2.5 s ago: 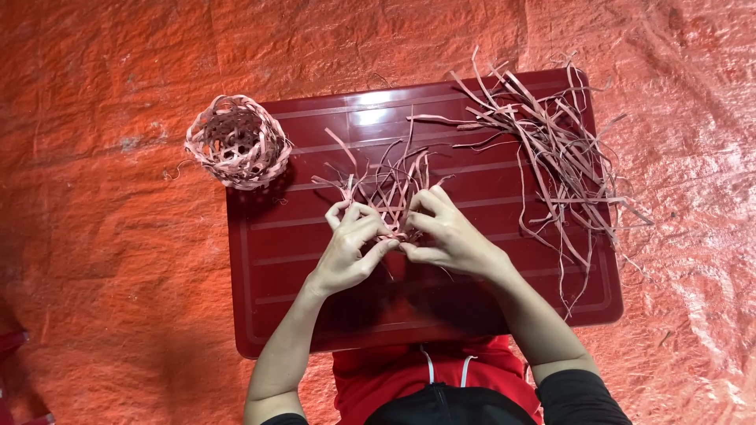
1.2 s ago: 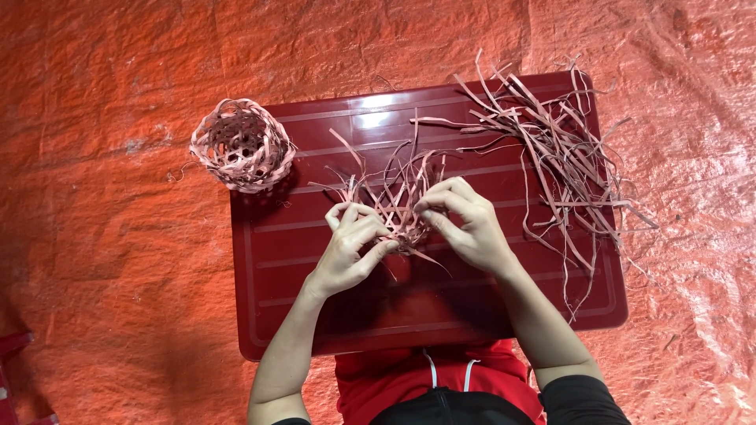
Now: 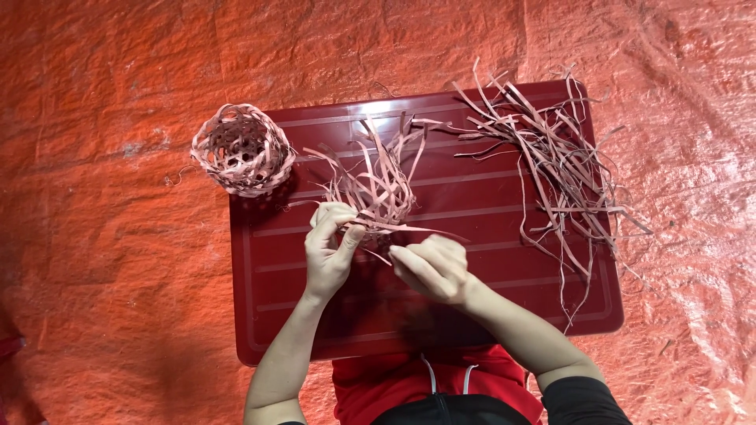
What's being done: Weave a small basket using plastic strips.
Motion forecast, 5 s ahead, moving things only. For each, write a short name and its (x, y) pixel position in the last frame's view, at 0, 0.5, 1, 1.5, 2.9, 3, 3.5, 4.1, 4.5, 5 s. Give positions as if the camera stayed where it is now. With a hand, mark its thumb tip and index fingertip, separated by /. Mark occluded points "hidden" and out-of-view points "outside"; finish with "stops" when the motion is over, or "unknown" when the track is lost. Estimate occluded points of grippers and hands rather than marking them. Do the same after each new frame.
partly woven pink strip basket: (373, 210) (387, 215) (381, 210) (368, 206) (406, 242) (406, 245) (401, 240) (403, 240) stops
left hand: (361, 226)/(360, 224) (384, 240)/(374, 226) (374, 235)/(362, 222) (359, 228)/(350, 218) (408, 273)/(403, 252) (408, 274)/(405, 253) (406, 268)/(405, 251) (409, 269)/(406, 224) (414, 262)/(417, 237) (418, 264)/(413, 241)
right hand: (394, 261)/(389, 250) (383, 250)/(388, 253) (377, 254)/(380, 259) (362, 294)/(363, 297) (430, 244)/(419, 236) (430, 247)/(419, 242) (424, 245)/(412, 250) (425, 250)/(416, 247) stops

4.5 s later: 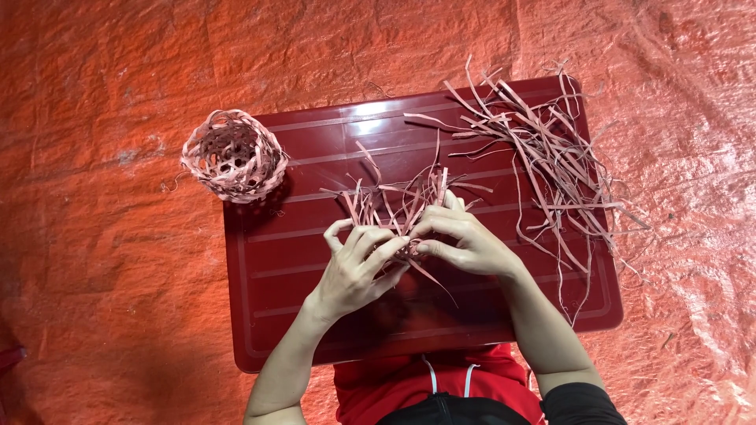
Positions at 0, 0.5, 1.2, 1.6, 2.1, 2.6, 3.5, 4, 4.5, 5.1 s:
partly woven pink strip basket: (397, 236) (398, 237) (400, 230) (393, 227) (392, 230) (392, 229) (389, 230) (392, 230) (407, 226) (380, 216)
left hand: (407, 263)/(409, 238) (411, 264)/(405, 242) (406, 263)/(408, 236) (387, 261)/(374, 235) (392, 262)/(387, 233) (395, 258)/(403, 235) (394, 258)/(395, 228) (384, 262)/(370, 218) (379, 259)/(376, 222) (372, 244)/(359, 215)
right hand: (415, 248)/(410, 246) (416, 247)/(411, 245) (414, 245)/(406, 236) (423, 247)/(430, 212) (412, 245)/(418, 220) (415, 240)/(418, 225) (404, 249)/(403, 224) (412, 244)/(412, 224) (439, 236)/(440, 208) (443, 199)/(446, 203)

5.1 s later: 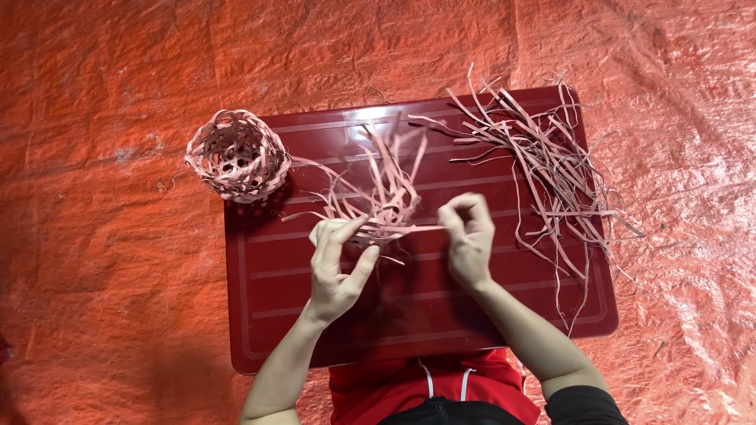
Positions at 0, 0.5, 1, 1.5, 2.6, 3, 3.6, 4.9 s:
left hand: (375, 247)/(363, 217) (383, 250)/(372, 222) (377, 250)/(370, 222) (376, 254)/(367, 222) (371, 241)/(369, 216) (372, 241)/(366, 218) (392, 260)/(392, 229) (390, 256)/(390, 220)
right hand: (444, 204)/(448, 208) (386, 276)/(389, 276) (382, 282)/(385, 289) (379, 288)/(385, 295) (387, 263)/(397, 268) (384, 264)/(393, 267) (388, 272)/(395, 280) (392, 267)/(398, 282)

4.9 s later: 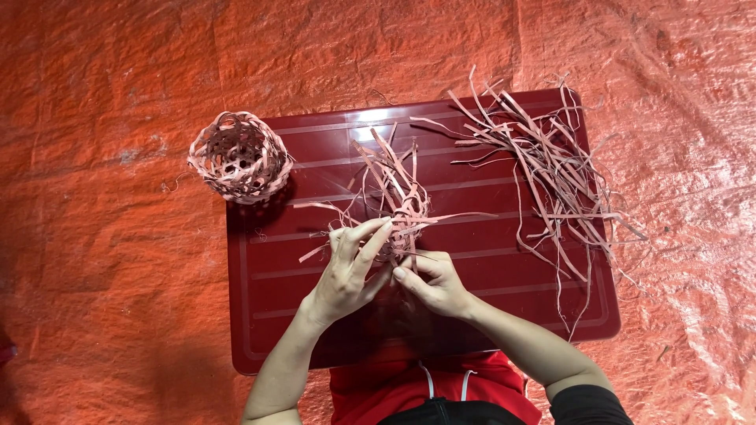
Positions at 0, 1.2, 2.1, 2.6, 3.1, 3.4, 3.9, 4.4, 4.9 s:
left hand: (392, 259)/(392, 224) (391, 256)/(395, 225) (391, 260)/(386, 224) (394, 257)/(386, 220) (392, 256)/(383, 219) (382, 251)/(371, 218) (394, 252)/(390, 218) (390, 252)/(387, 222) (394, 258)/(396, 237)
right hand: (394, 270)/(400, 286) (396, 259)/(405, 265) (393, 280)/(405, 290) (391, 273)/(402, 274) (391, 279)/(401, 283) (393, 282)/(403, 274) (431, 227)/(429, 230) (434, 223)/(437, 230) (443, 220)/(438, 230)

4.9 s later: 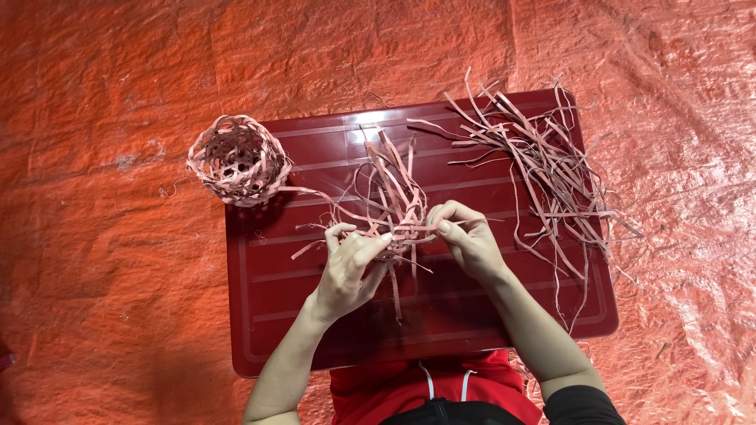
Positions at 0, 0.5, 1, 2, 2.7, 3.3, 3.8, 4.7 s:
partly woven pink strip basket: (396, 228) (394, 239) (383, 241) (378, 239) (375, 238) (353, 228) (351, 229) (387, 241)
left hand: (390, 259)/(391, 238) (405, 277)/(387, 241) (396, 270)/(380, 262) (393, 264)/(377, 259) (394, 265)/(378, 258) (364, 249)/(350, 243) (363, 248)/(348, 241) (395, 276)/(379, 264)
right hand: (437, 221)/(434, 231) (427, 245)/(427, 249) (420, 243)/(418, 249) (408, 249)/(408, 247) (417, 241)/(422, 244) (384, 276)/(388, 277) (384, 275)/(388, 279) (432, 250)/(426, 242)

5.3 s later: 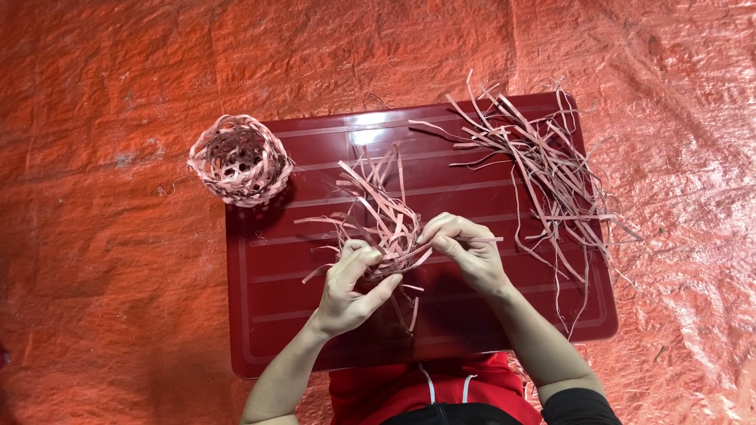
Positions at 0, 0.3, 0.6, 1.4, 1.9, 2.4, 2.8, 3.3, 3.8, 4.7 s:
partly woven pink strip basket: (389, 244) (390, 244) (378, 235) (384, 236) (385, 232) (384, 230) (387, 230) (393, 233) (387, 235) (379, 238)
left hand: (398, 277)/(386, 264) (397, 277)/(386, 264) (381, 266)/(369, 253) (383, 265)/(372, 253) (381, 258)/(375, 236) (380, 253)/(367, 217) (393, 271)/(370, 214) (396, 263)/(385, 224) (383, 262)/(376, 230) (397, 268)/(370, 233)
right hand: (435, 238)/(433, 250) (434, 238)/(433, 248) (404, 277)/(407, 269) (392, 289)/(396, 294) (402, 275)/(408, 269) (394, 268)/(401, 267) (400, 269)/(408, 269) (400, 274)/(409, 280) (387, 287)/(397, 293) (384, 288)/(391, 291)

